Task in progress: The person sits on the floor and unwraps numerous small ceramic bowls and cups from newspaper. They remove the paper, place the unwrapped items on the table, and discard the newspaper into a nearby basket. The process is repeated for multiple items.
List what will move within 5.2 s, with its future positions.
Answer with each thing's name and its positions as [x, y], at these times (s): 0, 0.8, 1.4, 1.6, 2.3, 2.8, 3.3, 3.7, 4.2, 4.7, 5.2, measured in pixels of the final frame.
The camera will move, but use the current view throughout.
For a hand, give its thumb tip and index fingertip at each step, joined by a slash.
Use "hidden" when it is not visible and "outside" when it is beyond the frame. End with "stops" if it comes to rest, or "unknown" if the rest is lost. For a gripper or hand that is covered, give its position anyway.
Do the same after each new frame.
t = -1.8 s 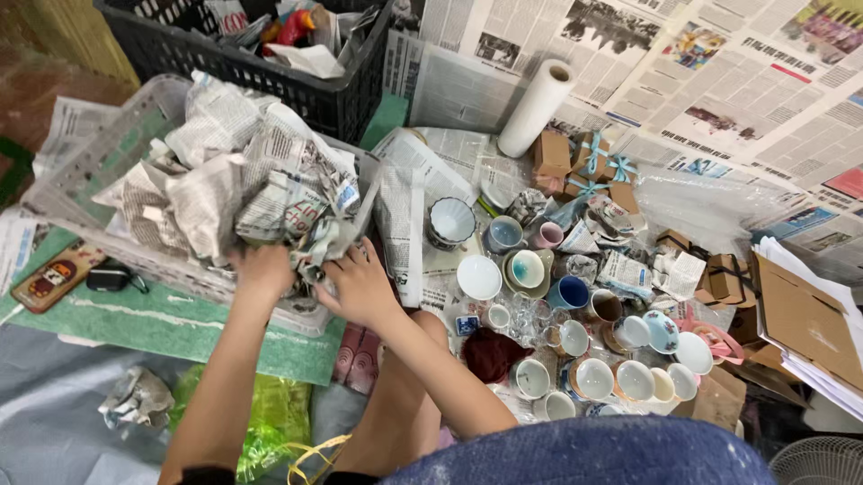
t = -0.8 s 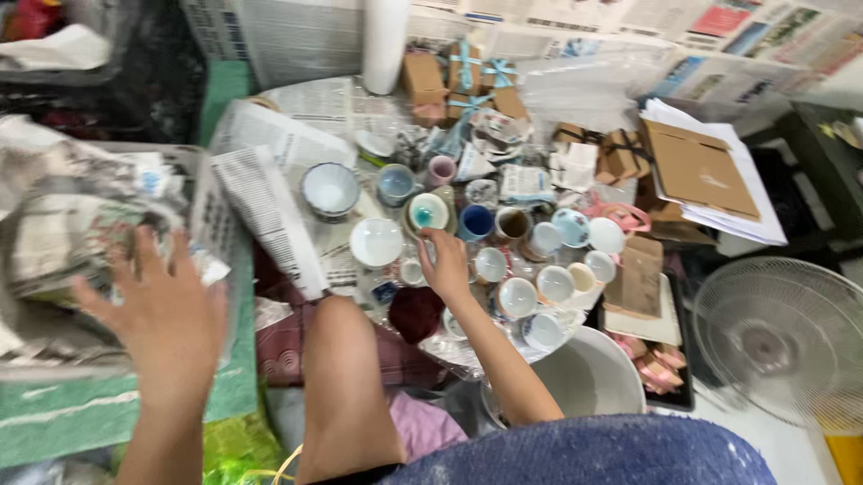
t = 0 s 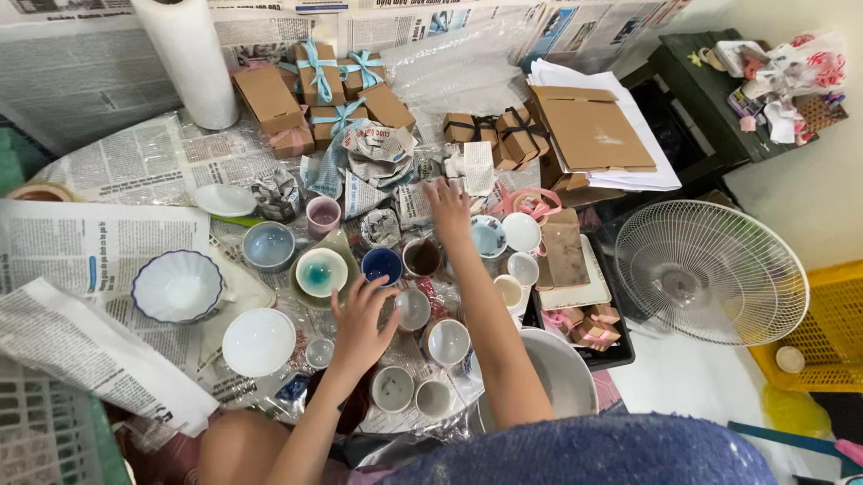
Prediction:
newspaper sheet with red headline and blue patch: [417, 203] [452, 282] [479, 450] [480, 446] [471, 480] [451, 472] [457, 448] [458, 460] [430, 478] [454, 473] [464, 481]
glossy black ceramic dish: hidden hidden hidden hidden hidden hidden hidden hidden outside [409, 474] [156, 393]
left hand: [400, 314]/[397, 294] [415, 352]/[412, 324] [459, 467]/[446, 420] [474, 476]/[449, 416] outside/[470, 471] [409, 464]/[408, 442] [360, 463]/[368, 462] outside/[408, 482] outside [386, 465]/[383, 447] [152, 420]/[170, 416]
right hand: [442, 209]/[428, 179] [434, 320]/[451, 279] [482, 449]/[457, 422] [489, 431]/[474, 416] [482, 459]/[470, 419] [492, 452]/[470, 433] [512, 443]/[497, 433] [495, 446]/[485, 439] [494, 461]/[468, 444] [525, 443]/[517, 434] [546, 450]/[539, 429]

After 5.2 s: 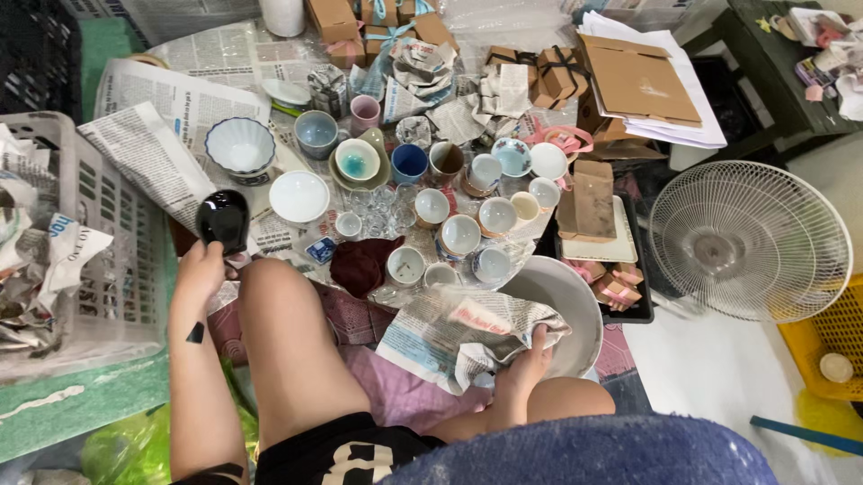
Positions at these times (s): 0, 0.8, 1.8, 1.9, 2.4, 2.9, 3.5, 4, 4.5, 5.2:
newspaper sheet with red headline and blue patch: [465, 334] [457, 344] [326, 276] [268, 270] [1, 216] [25, 222] [121, 214] stops
glossy black ceramic dish: [222, 220] [254, 203] stops
small newspaper piece with blue lettering: [414, 131] [414, 131] [414, 131] [414, 131] [414, 131] [414, 131] [414, 131] [408, 128] [411, 126] [441, 301]
left hand: [216, 243]/[229, 249] [237, 211]/[229, 212] [337, 326]/[275, 261] [321, 334]/[247, 284] [43, 287]/[35, 236] [79, 284]/[78, 276] [300, 193]/[288, 142] [377, 169]/[380, 154] [372, 164]/[365, 151] [399, 282]/[440, 284]
right hand: [544, 329]/[540, 317] [531, 325]/[527, 313] [394, 263]/[400, 245] [323, 247]/[324, 226] [45, 261]/[46, 240] [64, 255]/[74, 252] [421, 131]/[423, 121] [397, 143]/[418, 133] [408, 124]/[417, 122] [445, 339]/[465, 342]

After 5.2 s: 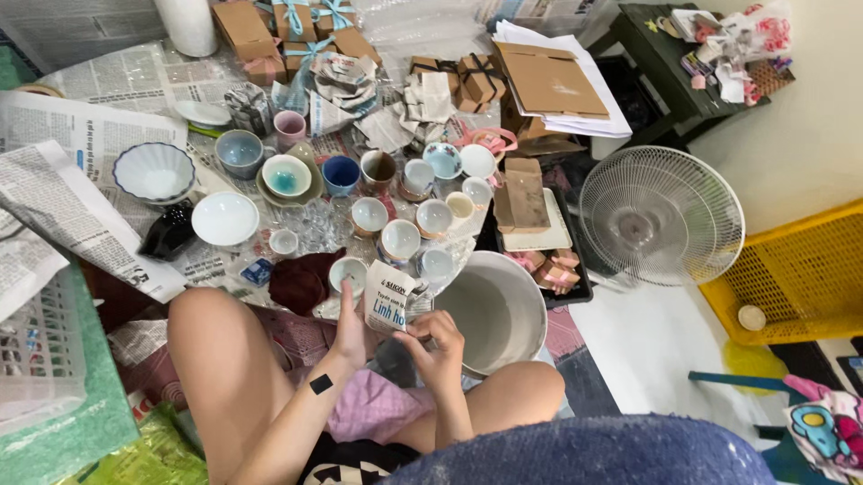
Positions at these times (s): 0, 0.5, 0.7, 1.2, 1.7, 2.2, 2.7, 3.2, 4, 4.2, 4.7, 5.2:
small newspaper piece with blue lettering: [390, 298] [423, 348] [422, 351] [467, 354] [548, 449] [531, 400] [522, 331] [485, 374] [399, 218] [380, 171] [364, 163] [361, 152]
beige ceramic cup: hidden hidden hidden [416, 342] [495, 398] [469, 376] [445, 331] [429, 315] [403, 181] [371, 139] [352, 147] [341, 142]
left hand: [346, 286]/[388, 283] [423, 347]/[429, 309] [428, 356]/[428, 308] [422, 374]/[428, 309] [488, 413]/[498, 358] [458, 361]/[478, 348] [419, 327]/[448, 298] [409, 317]/[416, 288] [314, 201]/[309, 188] [311, 197]/[306, 185] [318, 195]/[318, 187] [311, 200]/[311, 192]
right hand: [396, 333]/[416, 333] [445, 374]/[459, 377] [451, 373]/[466, 375] [493, 381]/[501, 384] [526, 482]/[541, 456] [523, 413]/[549, 388] [529, 341]/[548, 331] [486, 342]/[495, 325] [411, 189]/[418, 185] [388, 144]/[392, 135] [370, 143]/[378, 140] [362, 120]/[369, 114]

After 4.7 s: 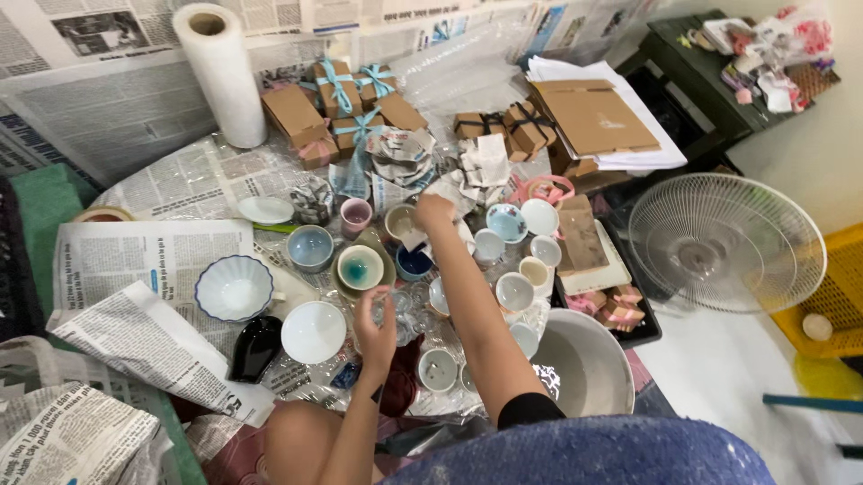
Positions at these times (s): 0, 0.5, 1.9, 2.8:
small newspaper piece with blue lettering: [415, 237] [420, 237] outside outside
left hand: [389, 297]/[387, 288] [383, 303]/[381, 294] outside outside
right hand: [418, 214]/[424, 209] [414, 200]/[420, 192] [302, 455]/[277, 424] [385, 351]/[378, 324]

